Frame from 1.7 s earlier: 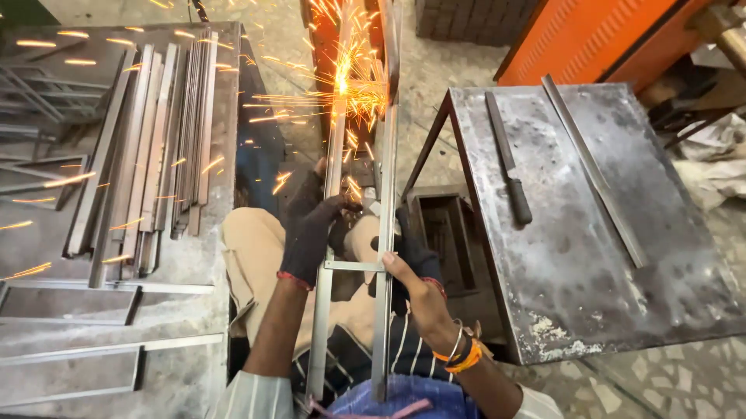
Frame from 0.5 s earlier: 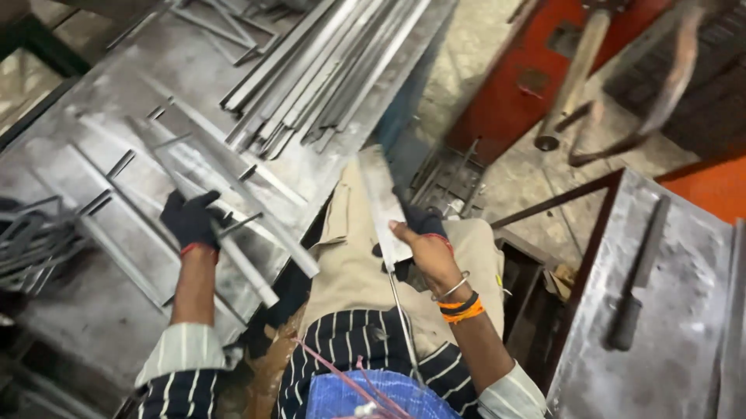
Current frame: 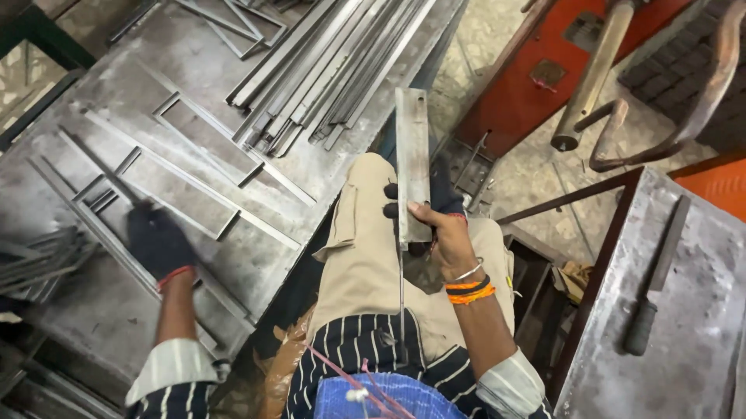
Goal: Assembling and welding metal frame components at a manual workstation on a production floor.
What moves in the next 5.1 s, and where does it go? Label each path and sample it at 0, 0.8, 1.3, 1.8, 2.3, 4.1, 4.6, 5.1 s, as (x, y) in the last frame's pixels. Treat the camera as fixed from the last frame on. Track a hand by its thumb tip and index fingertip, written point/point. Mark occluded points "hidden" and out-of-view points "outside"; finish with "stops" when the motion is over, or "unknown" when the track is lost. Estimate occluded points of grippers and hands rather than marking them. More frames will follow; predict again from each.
flat metal jig plate with thin rod: (413, 165) (459, 193) (444, 194) (452, 195) (448, 196) (543, 120) (479, 144) (463, 150)
ladder-shaped metal frame: (146, 239) (161, 221) stops
long metal angle strip: hidden hidden hidden hidden hidden (512, 137) (463, 143) (451, 150)
left hand: (155, 215)/(150, 202) (367, 130)/(367, 111) (371, 146)/(358, 124) (366, 122)/(364, 97) (375, 152)/(358, 144) (452, 218)/(452, 211) (467, 116)/(478, 124) (457, 97)/(467, 104)
right hand: (413, 204)/(400, 193) (451, 218)/(448, 211) (439, 218)/(435, 216) (446, 217)/(441, 214) (442, 216)/(435, 215) (515, 168)/(511, 154) (469, 198)/(465, 184) (478, 225)/(452, 234)

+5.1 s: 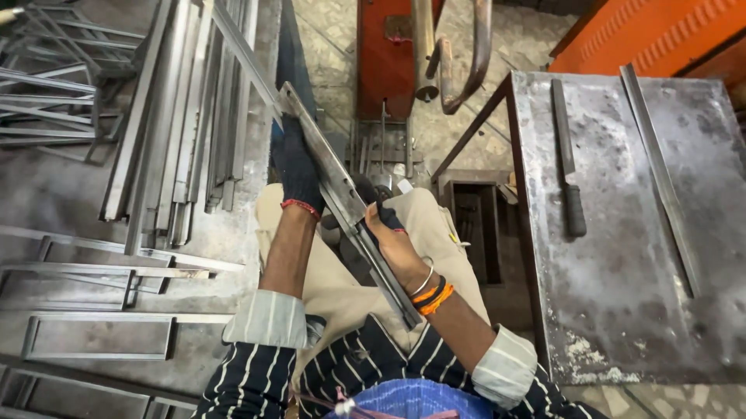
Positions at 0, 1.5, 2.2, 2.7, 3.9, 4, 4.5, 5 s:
flat metal jig plate with thin rod: (323, 157) (341, 184) (349, 174) (356, 165) (429, 162) (434, 171) (477, 153) (471, 185)
ladder-shaped metal frame: (68, 286) (61, 281) (187, 149) (270, 116) (469, 175) (488, 193) (622, 198) (541, 136)
long metal angle strip: (312, 163) (340, 198) (346, 191) (353, 181) (420, 161) (427, 169) (472, 153) (467, 177)
left hand: (285, 117)/(304, 115) (124, 273)/(115, 271) (181, 141)/(172, 133) (222, 21)/outside (353, 119)/(344, 99) (375, 143)/(358, 110) (431, 125)/(419, 88) (425, 146)/(416, 110)
right hand: (375, 214)/(361, 233) (375, 216)/(362, 225) (379, 208)/(363, 226) (387, 213)/(375, 236) (444, 221)/(429, 201) (452, 232)/(434, 217) (485, 217)/(459, 230) (478, 243)/(464, 222)

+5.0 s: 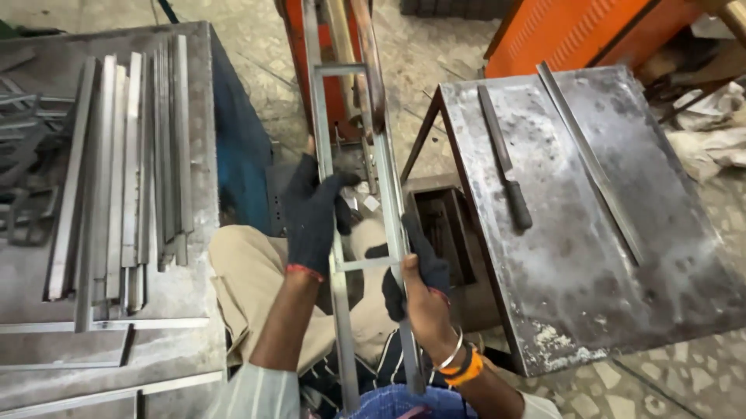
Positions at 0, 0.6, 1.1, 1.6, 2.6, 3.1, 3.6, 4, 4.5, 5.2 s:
flat metal jig plate with thin rod: (394, 198) (381, 132) (380, 101) (383, 97) (387, 241) (364, 223) (242, 246) (239, 288) (237, 244) (276, 231)
ladder-shaped metal frame: (354, 166) (337, 101) (337, 59) (342, 57) (353, 245) (317, 247) (118, 272) (10, 409) outside outside
long metal angle strip: (386, 192) (373, 133) (364, 92) (368, 84) (391, 301) (347, 314) (154, 287) (59, 380) outside outside
left hand: (337, 171)/(323, 138) (332, 135)/(318, 124) (335, 91)/(297, 63) (335, 95)/(302, 64) (338, 248)/(331, 217) (311, 240)/(305, 213) (191, 259)/(172, 243) (81, 373)/(63, 385) outside/(38, 418) (199, 229)/(183, 216)
right hand: (409, 252)/(398, 233) (394, 177)/(380, 165) (383, 121)/(387, 97) (388, 133)/(389, 118) (394, 295)/(380, 280) (364, 254)/(355, 247) (260, 272)/(290, 272) (259, 302)/(273, 311) (252, 266)/(250, 268) (287, 255)/(282, 247)

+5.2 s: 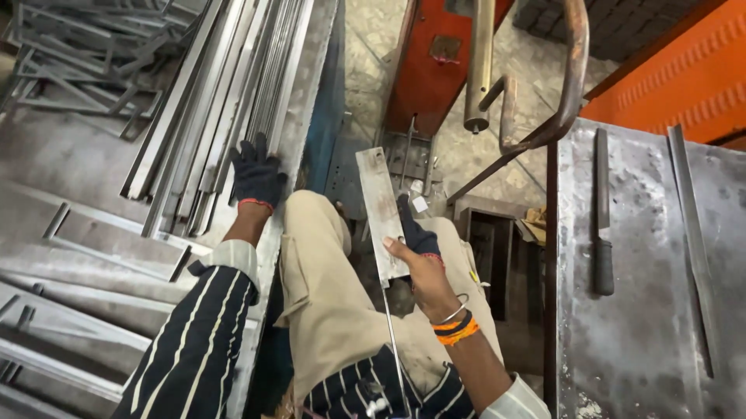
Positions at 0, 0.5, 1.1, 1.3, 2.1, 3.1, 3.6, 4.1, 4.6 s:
flat metal jig plate with thin rod: (382, 214) (379, 218) (383, 216) (382, 215) (378, 216) (377, 222) (374, 226) stops
long gray metal strip: hidden hidden hidden hidden hidden (264, 100) (229, 108) stops
left hand: (284, 177)/(275, 159) (299, 208)/(280, 199) (269, 190)/(266, 185) (267, 183)/(248, 162) (268, 187)/(266, 185) (285, 183)/(270, 182) (211, 169)/(163, 149) (286, 176)/(273, 165) (286, 230)/(280, 229)
right hand: (388, 243)/(380, 232) (386, 245)/(374, 241) (388, 245)/(372, 247) (388, 243)/(374, 243) (385, 245)/(379, 239) (383, 248)/(377, 238) (380, 251)/(372, 246) (379, 254)/(374, 244) (378, 251)/(365, 250)

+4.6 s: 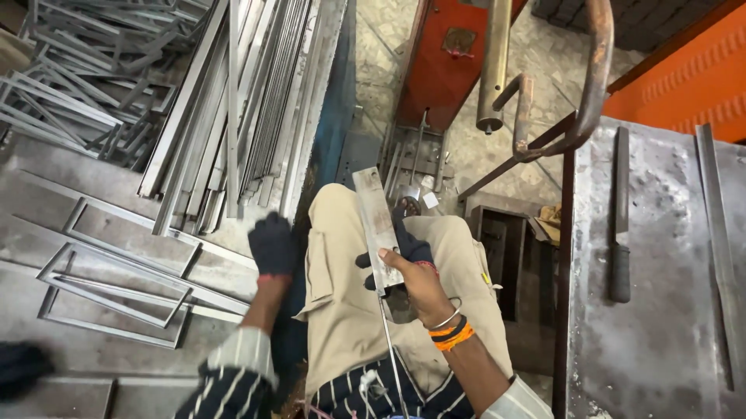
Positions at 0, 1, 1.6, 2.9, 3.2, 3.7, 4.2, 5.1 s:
flat metal jig plate with thin rod: (379, 228) (392, 173) (436, 111) (294, 221) (319, 228) (331, 224) (339, 219) (422, 199)
ladder-shaped metal frame: (117, 285) (117, 285) (117, 285) (117, 285) (117, 285) (111, 284) (44, 137) (378, 185)
long metal angle strip: hidden (363, 94) (420, 140) (292, 235) (321, 248) (333, 242) (338, 240) (411, 207)
left hand: (291, 229)/(286, 228) (367, 168)/(379, 176) (409, 251)/(409, 249) (250, 182)/(282, 193) (200, 236)/(200, 232) (160, 275)/(167, 264) (43, 122)/outside (343, 121)/(316, 77)
right hand: (383, 252)/(371, 251) (394, 202)/(389, 207) (429, 158)/(425, 196) (343, 251)/(331, 272) (361, 253)/(331, 283) (371, 252)/(340, 279) (380, 252)/(345, 278) (439, 255)/(429, 226)

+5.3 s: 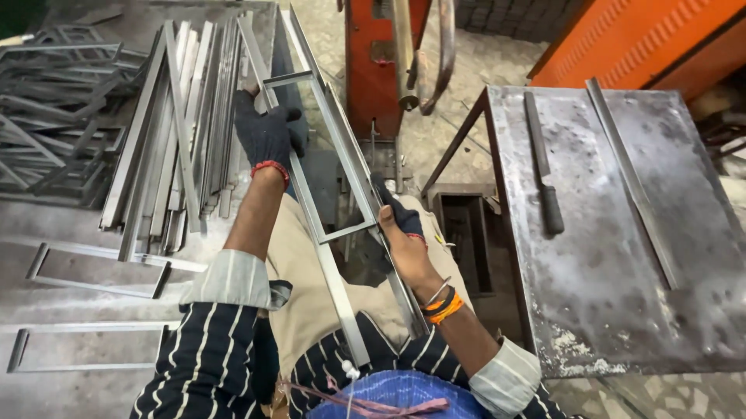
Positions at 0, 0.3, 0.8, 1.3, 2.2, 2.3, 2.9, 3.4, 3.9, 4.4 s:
flat metal jig plate with thin rod: (360, 157) (416, 168) (460, 155) (449, 177) (459, 127) (462, 104) (460, 72) (460, 129) (443, 213) (408, 183)
ladder-shaped metal frame: (317, 156) (373, 156) (427, 125) (421, 135) (431, 86) (430, 64) (431, 39) (426, 95) (411, 178) (377, 158)
long metal angle strip: (352, 170) (408, 180) (452, 154) (445, 170) (453, 125) (453, 104) (452, 85) (451, 129) (433, 212) (401, 184)
left hand: (285, 111)/(261, 81) (347, 98)/(327, 68) (405, 67)/(402, 45) (400, 74)/(396, 45) (410, 102)/(395, 65) (413, 82)/(400, 50) (419, 55)/(405, 21) (415, 108)/(397, 69) (386, 188)/(374, 146) (360, 172)/(358, 166)
right hand: (384, 208)/(375, 193) (433, 228)/(415, 212) (468, 206)/(446, 203) (454, 227)/(441, 213) (460, 171)/(441, 170) (464, 145)/(454, 133) (455, 112)/(456, 95) (456, 180)/(453, 157) (427, 271)/(432, 233) (401, 227)/(395, 215)

